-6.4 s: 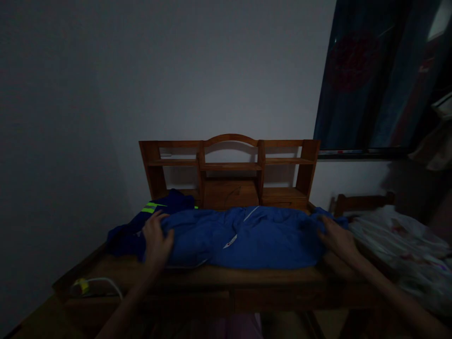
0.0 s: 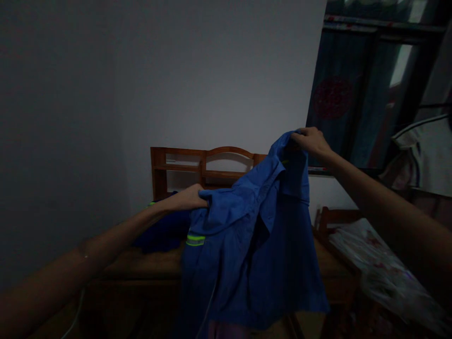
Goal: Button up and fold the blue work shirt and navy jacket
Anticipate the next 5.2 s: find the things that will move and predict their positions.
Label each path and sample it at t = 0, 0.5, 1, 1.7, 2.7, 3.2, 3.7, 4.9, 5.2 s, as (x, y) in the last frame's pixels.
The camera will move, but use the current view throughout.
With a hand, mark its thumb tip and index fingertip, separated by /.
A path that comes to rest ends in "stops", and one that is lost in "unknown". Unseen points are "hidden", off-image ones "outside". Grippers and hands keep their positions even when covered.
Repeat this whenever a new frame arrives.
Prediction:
blue work shirt: (251, 240) (239, 237) (231, 226) (221, 214) (230, 249) (231, 248) (228, 244) (235, 244) (235, 247)
left hand: (210, 206)/(201, 210) (216, 156)/(203, 158) (196, 136)/(175, 134) (201, 123)/(195, 120) (222, 220)/(215, 212) (226, 214)/(226, 208) (217, 213)/(219, 214) (232, 229)/(229, 212) (232, 226)/(230, 216)
right hand: (288, 141)/(290, 141) (276, 160)/(280, 161) (289, 124)/(288, 137) (265, 138)/(266, 147) (242, 222)/(242, 219) (237, 219)/(244, 215) unknown

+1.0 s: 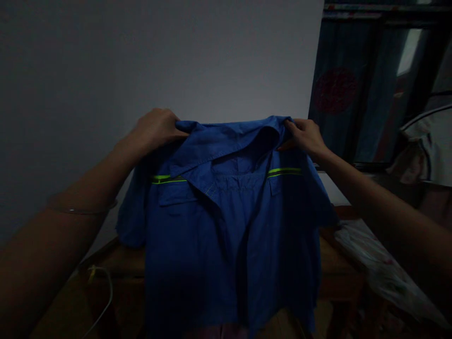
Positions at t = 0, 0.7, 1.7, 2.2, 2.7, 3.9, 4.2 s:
blue work shirt: (232, 224) (223, 213) (234, 247) (234, 246) (232, 242) (238, 242) (239, 245)
left hand: (194, 136)/(174, 135) (200, 123)/(194, 120) (225, 218)/(218, 211) (229, 213)/(229, 207) (220, 212)/(222, 212) (235, 228)/(232, 210) (235, 225)/(233, 214)
right hand: (287, 119)/(287, 133) (265, 135)/(266, 144) (245, 220)/(245, 217) (240, 218)/(247, 213) unknown

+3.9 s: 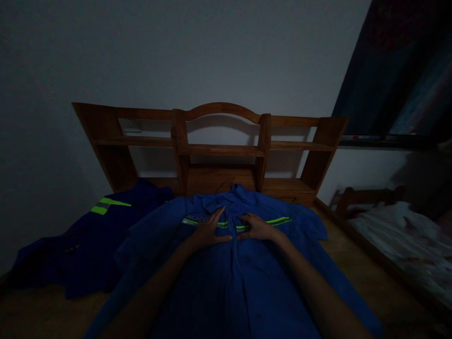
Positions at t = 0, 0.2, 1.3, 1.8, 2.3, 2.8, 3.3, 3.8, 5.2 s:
blue work shirt: (234, 264) (235, 265) (235, 268) (235, 269) (235, 269) (235, 271) (232, 274) stops
left hand: (230, 240)/(225, 210) (230, 232)/(227, 212) (226, 222)/(227, 219) (226, 215)/(224, 217) (230, 221)/(231, 220) (230, 221)/(230, 220) (230, 223)/(229, 224) (228, 224)/(226, 225) (235, 226)/(227, 223)
right hand: (240, 240)/(237, 217) (243, 234)/(240, 219) (252, 226)/(242, 226) (241, 219)/(236, 216) (237, 219)/(233, 218) (237, 221)/(235, 220) stops

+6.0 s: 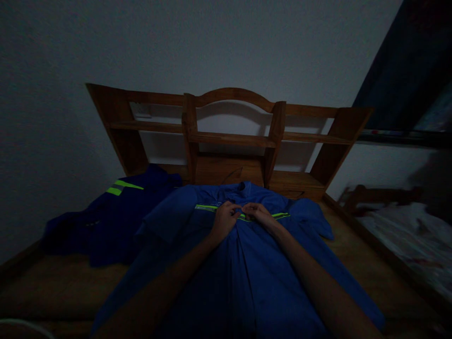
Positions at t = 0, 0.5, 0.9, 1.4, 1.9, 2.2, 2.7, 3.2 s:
blue work shirt: (239, 260) (239, 259) (239, 260) (239, 259) (239, 260) (239, 260) (239, 258) (234, 250)
left hand: (239, 213)/(243, 208) (238, 212)/(242, 208) (238, 212)/(242, 208) (238, 213)/(243, 208) (238, 213)/(242, 208) (238, 213)/(240, 209) (224, 198)/(223, 190) (193, 192)/(192, 190)
right hand: (243, 210)/(243, 212) (245, 208)/(244, 210) (245, 209)/(243, 209) (245, 208)/(244, 209) (245, 208)/(243, 209) (245, 208)/(243, 209) (260, 201)/(262, 192) (281, 196)/(281, 196)

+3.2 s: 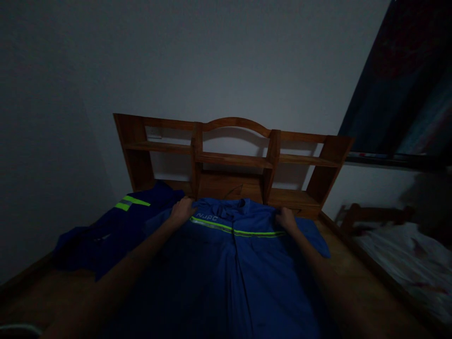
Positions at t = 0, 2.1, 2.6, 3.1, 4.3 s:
blue work shirt: (234, 268) (230, 276) (233, 264) (231, 259) (230, 268)
right hand: (279, 214)/(279, 214) (244, 239)/(240, 238) (250, 246)/(246, 252) (246, 247)/(240, 252) (236, 238)/(234, 238)

